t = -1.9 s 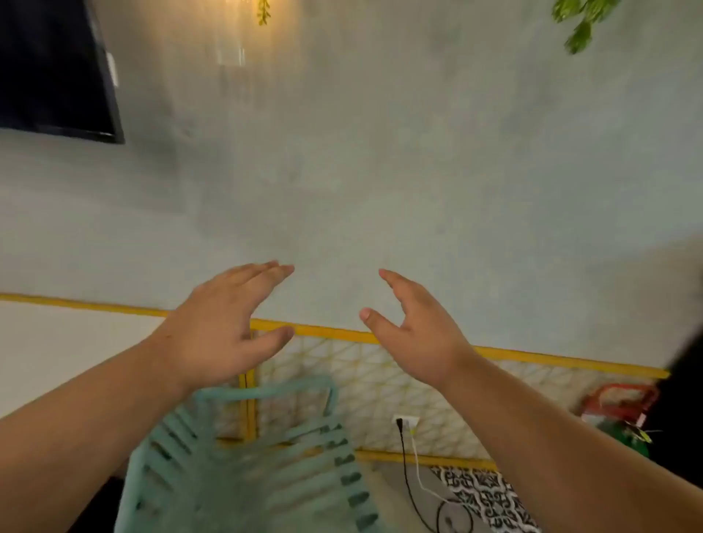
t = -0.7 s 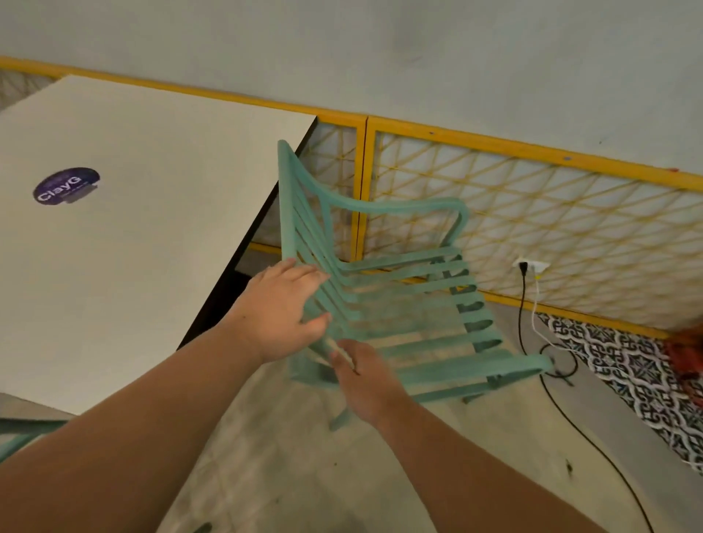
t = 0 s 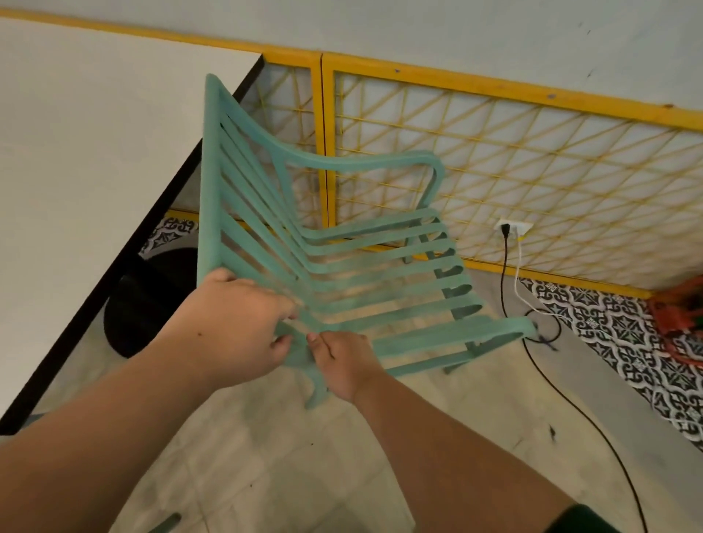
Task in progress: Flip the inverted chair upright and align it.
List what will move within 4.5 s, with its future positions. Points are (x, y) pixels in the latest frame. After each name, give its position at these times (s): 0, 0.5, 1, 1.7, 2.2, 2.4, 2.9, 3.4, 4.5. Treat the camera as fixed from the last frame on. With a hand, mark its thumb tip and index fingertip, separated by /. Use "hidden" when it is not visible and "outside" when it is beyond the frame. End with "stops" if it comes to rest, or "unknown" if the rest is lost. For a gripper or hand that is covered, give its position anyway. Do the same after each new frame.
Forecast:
mint green slatted armchair: (335, 269) (335, 273) (355, 280) (365, 281) (364, 279) (363, 281) (375, 292) (406, 294) (407, 295)
left hand: (294, 335)/(295, 316) (304, 345)/(291, 343) (386, 384)/(375, 375) (304, 292)/(311, 298) (300, 288)/(296, 310) (299, 294)/(294, 314) (326, 325)/(322, 334) (398, 350)/(382, 347) (353, 300)/(337, 317)
right hand: (311, 334)/(318, 357) (322, 342)/(330, 370) (376, 362)/(385, 394) (318, 350)/(298, 345) (274, 374)/(287, 385) (278, 383)/(295, 383) (317, 432)/(336, 428) (411, 459)/(423, 456) (380, 382)/(400, 412)

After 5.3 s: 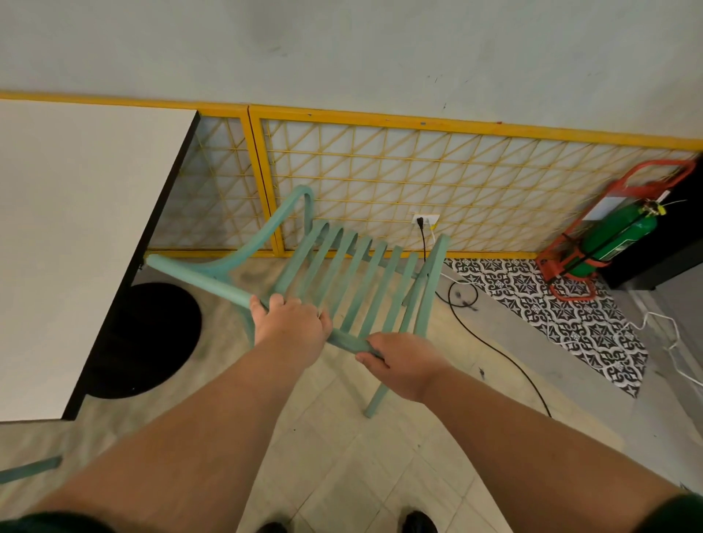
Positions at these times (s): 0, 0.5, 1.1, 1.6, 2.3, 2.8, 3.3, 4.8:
mint green slatted armchair: (335, 288) (335, 297) (334, 299) (329, 299) (345, 308) (349, 306) (349, 304) (343, 308)
left hand: (312, 316)/(309, 322) (354, 327)/(329, 340) (306, 328)/(256, 331) (306, 327)/(258, 329) (349, 351)/(295, 358) (289, 344)/(255, 347) (289, 347)/(246, 357) (344, 361)/(291, 385)
right hand: (357, 352)/(379, 363) (384, 363)/(407, 372) (380, 357)/(405, 374) (352, 328)/(373, 362) (398, 335)/(423, 362) (394, 339)/(423, 362) (329, 347)/(364, 357) (376, 333)/(405, 339)

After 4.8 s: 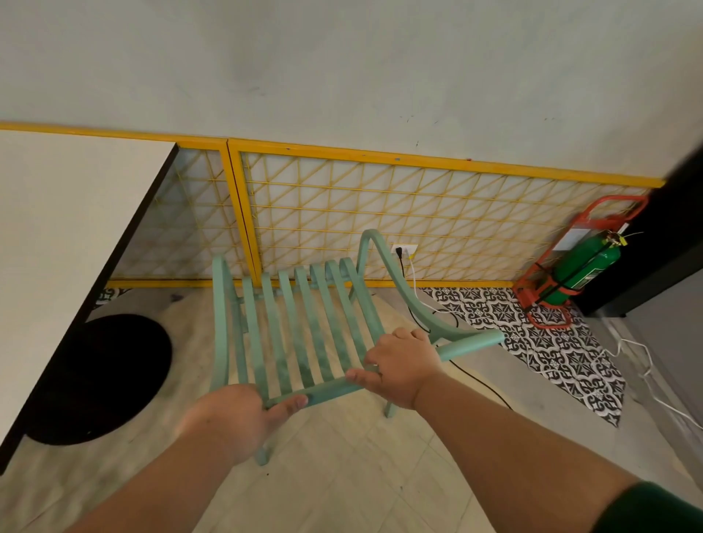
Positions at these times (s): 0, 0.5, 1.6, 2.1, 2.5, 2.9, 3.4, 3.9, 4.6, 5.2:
mint green slatted armchair: (311, 341) (313, 347) (315, 352) (315, 358) (315, 357) (310, 351) (313, 353) (321, 351) (326, 345) (321, 350)
left hand: (308, 399)/(254, 426) (278, 421)/(255, 428) (341, 434)/(323, 454) (370, 428)/(349, 446) (372, 411)/(352, 420) (373, 432)/(379, 361) (372, 423)/(386, 397) (404, 405)/(408, 387) (443, 397)/(423, 383) (386, 464)/(352, 450)
right hand: (344, 368)/(377, 373) (325, 378)/(365, 379) (364, 376)/(388, 372) (382, 362)/(388, 332) (375, 385)/(403, 339) (381, 371)/(423, 336) (386, 371)/(396, 330) (408, 358)/(393, 319) (427, 341)/(445, 309) (428, 377)/(448, 334)

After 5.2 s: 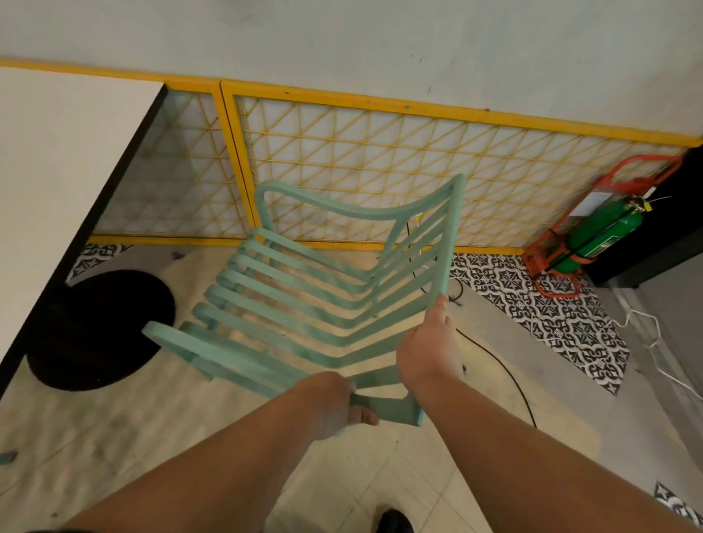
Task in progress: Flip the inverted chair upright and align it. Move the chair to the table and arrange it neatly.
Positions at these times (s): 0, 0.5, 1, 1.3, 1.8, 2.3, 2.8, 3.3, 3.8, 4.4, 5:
mint green slatted armchair: (319, 308) (321, 306) (328, 299) (333, 292) (334, 290) (319, 281) stops
left hand: (377, 418)/(345, 403) (403, 413)/(371, 391) (429, 381)/(388, 368) (442, 362)/(399, 353) (442, 345)/(412, 343) (288, 266)/(279, 225) (76, 285)/(63, 216) outside unknown
right hand: (425, 334)/(449, 292) (438, 328)/(460, 280) (450, 295)/(457, 256) (463, 281)/(466, 238) (462, 266)/(467, 228) (394, 247)/(414, 201) (284, 273)/(309, 194) outside outside outside outside

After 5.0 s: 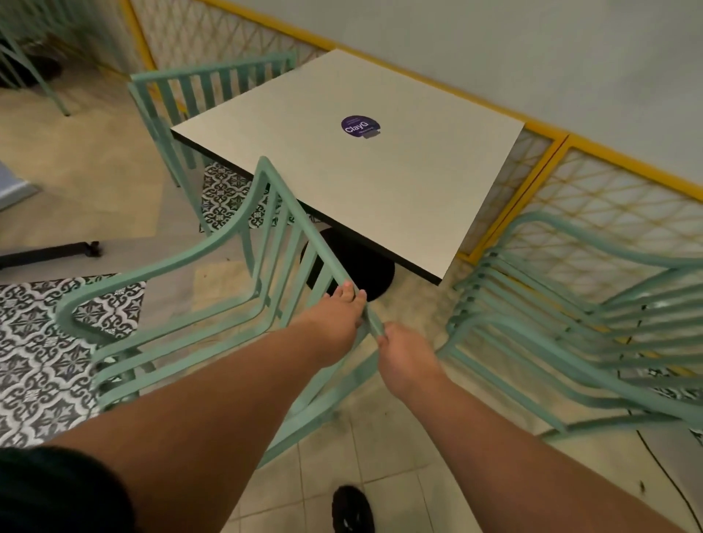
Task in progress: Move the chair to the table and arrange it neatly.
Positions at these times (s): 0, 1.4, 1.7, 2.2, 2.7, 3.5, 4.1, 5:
mint green slatted armchair: (242, 319) (236, 390) (232, 389) (230, 388) (222, 393) (218, 395) (220, 397) (216, 386)
left hand: (344, 315)/(359, 281) (371, 439)/(317, 375) (364, 436)/(321, 374) (362, 448)/(329, 389) (315, 520)/(301, 441) (289, 460)/(267, 412) (274, 473)/(268, 424) (197, 500)/(210, 452)
right hand: (381, 334)/(382, 341) (324, 337)/(323, 312) (316, 325)/(315, 287) (314, 339)/(314, 296) (298, 371)/(304, 326) (283, 339)/(299, 344) (286, 343)/(304, 357) (273, 376)/(287, 389)

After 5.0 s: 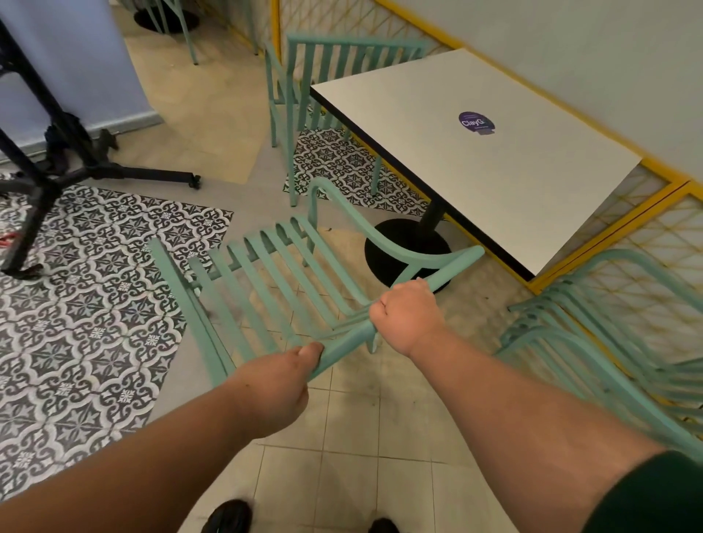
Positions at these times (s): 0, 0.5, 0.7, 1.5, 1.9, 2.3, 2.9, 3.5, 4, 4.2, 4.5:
mint green slatted armchair: (297, 313) (296, 301) (300, 297) (302, 296) (305, 296) (304, 293) (300, 283) (303, 284) stops
left hand: (310, 375)/(324, 343) (331, 368)/(325, 339) (332, 361)/(319, 328) (315, 362)/(307, 367) (289, 366)/(284, 368) (269, 359)/(264, 360) (337, 340)/(318, 330) (317, 340)/(306, 345) (289, 341)/(280, 342) (273, 335)/(264, 337) (260, 331)/(255, 329)
right hand: (380, 303)/(391, 317) (367, 293)/(384, 302) (385, 270)/(401, 282) (402, 278)/(420, 298) (397, 295)/(413, 316) (395, 300)/(404, 316) (387, 299)/(401, 321) (381, 319)/(430, 330) (362, 334)/(416, 345) (348, 335)/(402, 353) (335, 334)/(386, 358)

